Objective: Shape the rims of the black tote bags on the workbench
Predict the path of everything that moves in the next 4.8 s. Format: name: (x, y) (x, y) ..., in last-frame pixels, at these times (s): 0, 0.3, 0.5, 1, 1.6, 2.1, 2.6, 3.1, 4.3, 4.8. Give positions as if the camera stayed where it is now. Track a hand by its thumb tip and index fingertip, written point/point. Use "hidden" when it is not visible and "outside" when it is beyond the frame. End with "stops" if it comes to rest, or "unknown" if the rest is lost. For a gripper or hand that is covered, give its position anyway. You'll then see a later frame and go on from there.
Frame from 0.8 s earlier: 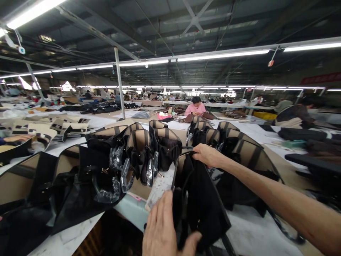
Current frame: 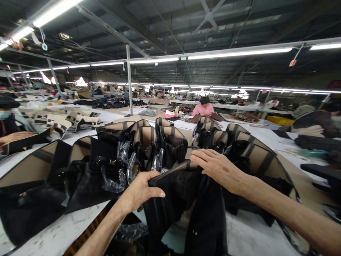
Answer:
black tote bag with tan lining: (186, 212) (182, 213) (183, 213) (182, 210) (182, 210) (182, 212) (182, 211) (183, 207) (181, 204) (199, 214)
left hand: (165, 195)/(165, 187) (168, 196)/(167, 187) (167, 198)/(165, 187) (164, 186)/(166, 189) (164, 184)/(166, 193) (166, 183)/(170, 189) (164, 182)/(168, 188) (165, 184)/(170, 191) (183, 169)/(180, 174) (179, 172)/(184, 179)
right hand: (206, 170)/(190, 162) (191, 179)/(186, 176) (190, 177)/(196, 185) (188, 167)/(189, 171) (188, 165)/(182, 163) (188, 165)/(184, 165) (188, 164)/(183, 165) (188, 164)/(185, 165) (203, 175)/(205, 152) (217, 176)/(206, 175)

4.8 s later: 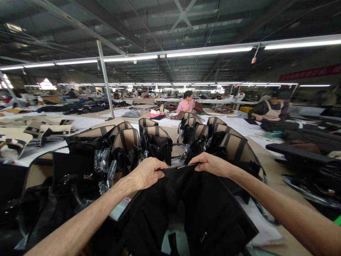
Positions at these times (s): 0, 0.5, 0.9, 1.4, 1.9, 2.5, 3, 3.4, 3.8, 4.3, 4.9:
black tote bag with tan lining: (184, 213) (178, 209) (175, 208) (175, 209) (174, 208) (175, 210) (176, 209) (176, 208) (173, 209) stops
left hand: (161, 174)/(167, 181) (161, 177)/(177, 172) (161, 179)/(179, 167) (162, 179)/(178, 165) (164, 179)/(179, 167) (165, 178)/(179, 164) (164, 178)/(176, 175) (163, 178)/(175, 172) stops
right hand: (199, 171)/(189, 171) (196, 175)/(183, 162) (190, 172)/(179, 169) (189, 170)/(178, 172) (184, 167)/(182, 174) (182, 173)/(176, 174) (180, 168)/(180, 173) (178, 173)/(179, 173) (180, 167)/(177, 171) (178, 172)/(172, 177) (177, 174)/(177, 179)

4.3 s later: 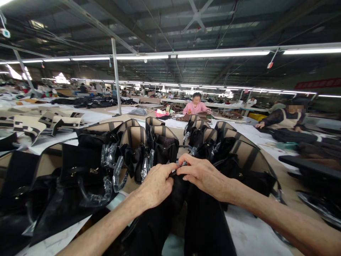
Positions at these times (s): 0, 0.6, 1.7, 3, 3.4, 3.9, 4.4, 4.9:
black tote bag with tan lining: (180, 215) (179, 215) (182, 215) (191, 209) (193, 208) (194, 209) (197, 210) (189, 207)
left hand: (168, 181)/(181, 175) (167, 180)/(181, 174) (173, 180)/(182, 176) (186, 170)/(184, 176) (193, 172)/(184, 178) (192, 171)/(189, 172) (191, 169)/(191, 174) (185, 171)/(182, 173)
right hand: (187, 176)/(181, 180) (186, 177)/(185, 183) (187, 170)/(187, 174) (200, 172)/(196, 175) (199, 169)/(197, 174) (198, 168)/(198, 174) (195, 169)/(191, 171) (189, 166)/(194, 173)

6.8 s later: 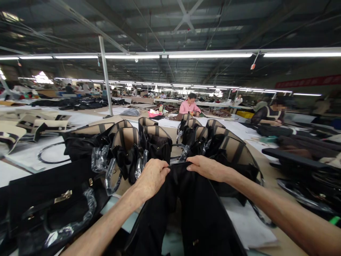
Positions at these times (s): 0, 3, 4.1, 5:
black tote bag with tan lining: (182, 211) (175, 205) (180, 205) (185, 203)
left hand: (167, 169)/(165, 179) (140, 173)/(152, 160) (155, 167)/(170, 157) (175, 176)/(174, 176)
right hand: (187, 167)/(189, 171) (197, 208)/(197, 218) (209, 185)/(206, 182) (208, 183)/(206, 181)

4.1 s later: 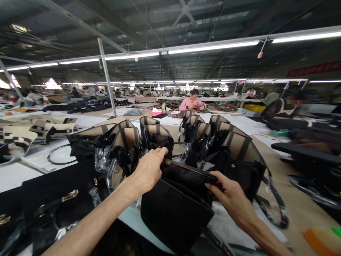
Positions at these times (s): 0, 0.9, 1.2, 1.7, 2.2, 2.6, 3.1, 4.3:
black tote bag with tan lining: (178, 204) (185, 202) (185, 201) (183, 201) (181, 199) stops
left hand: (153, 166)/(168, 156) (173, 174)/(173, 174) (179, 186)/(179, 196) (184, 182)/(181, 171) (179, 175)/(176, 181) (171, 167)/(172, 172) (168, 164)/(170, 168) (168, 165)/(170, 168)
right hand: (210, 183)/(207, 181) (209, 181)/(207, 179) (207, 175)/(205, 171) (206, 175)/(205, 170) (205, 174)/(202, 164) (203, 170)/(200, 168) (203, 168)/(201, 171) (191, 166)/(191, 168)

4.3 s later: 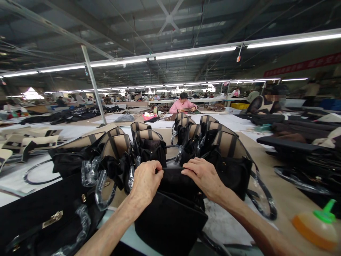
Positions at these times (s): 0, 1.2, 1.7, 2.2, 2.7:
black tote bag with tan lining: (173, 208) (176, 205) (181, 206) (182, 208) (179, 207)
left hand: (160, 171)/(162, 175) (140, 184)/(154, 179) (151, 176)/(159, 177) unknown
right hand: (183, 170)/(183, 172) (178, 166)/(184, 172) (182, 167)/(185, 171) (172, 170)/(175, 171) (168, 171)/(171, 171)

